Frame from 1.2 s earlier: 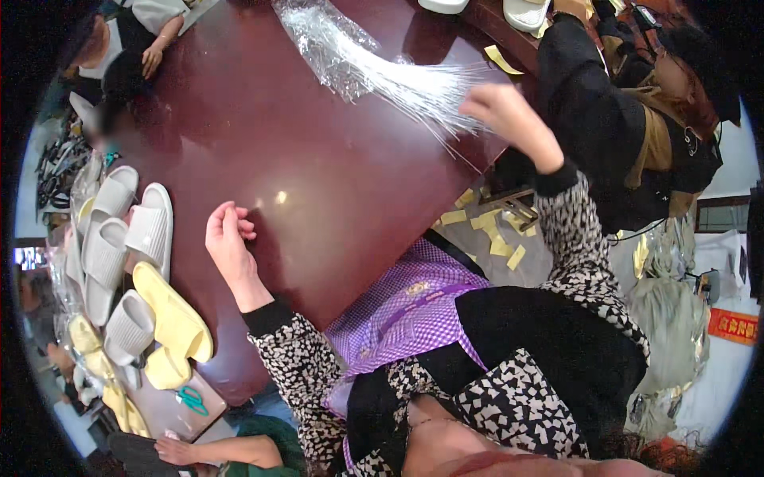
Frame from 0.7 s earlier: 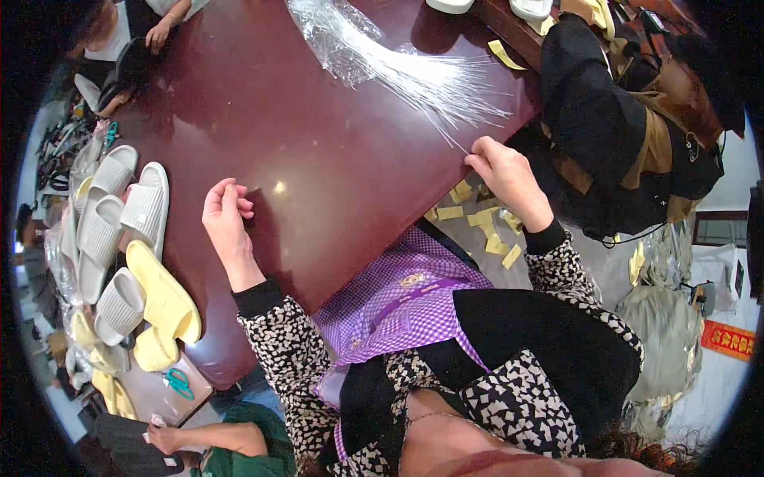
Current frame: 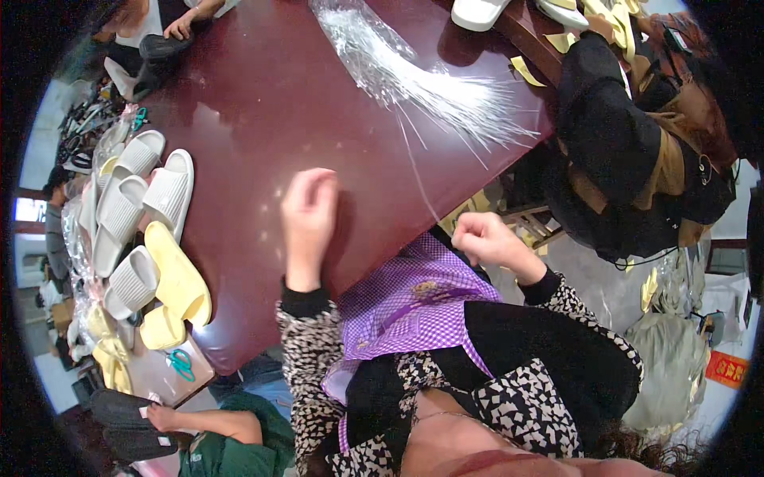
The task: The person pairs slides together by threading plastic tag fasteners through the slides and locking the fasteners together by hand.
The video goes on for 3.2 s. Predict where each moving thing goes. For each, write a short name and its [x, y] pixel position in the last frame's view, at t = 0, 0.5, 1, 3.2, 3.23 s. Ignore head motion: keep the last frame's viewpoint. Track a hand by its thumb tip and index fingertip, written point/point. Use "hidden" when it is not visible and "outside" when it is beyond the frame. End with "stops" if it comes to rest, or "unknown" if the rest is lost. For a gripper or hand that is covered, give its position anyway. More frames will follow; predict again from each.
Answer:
thin clear plastic tag fastener: [417, 176] [375, 149] [369, 156] hidden hidden
left hand: [328, 183]/[327, 175] [391, 203]/[392, 192] [360, 215]/[371, 207] [270, 291]/[267, 283] [271, 292]/[267, 283]
right hand: [459, 234]/[463, 238] [437, 174]/[429, 175] [372, 88]/[370, 63] [336, 92]/[322, 98] [341, 87]/[326, 92]

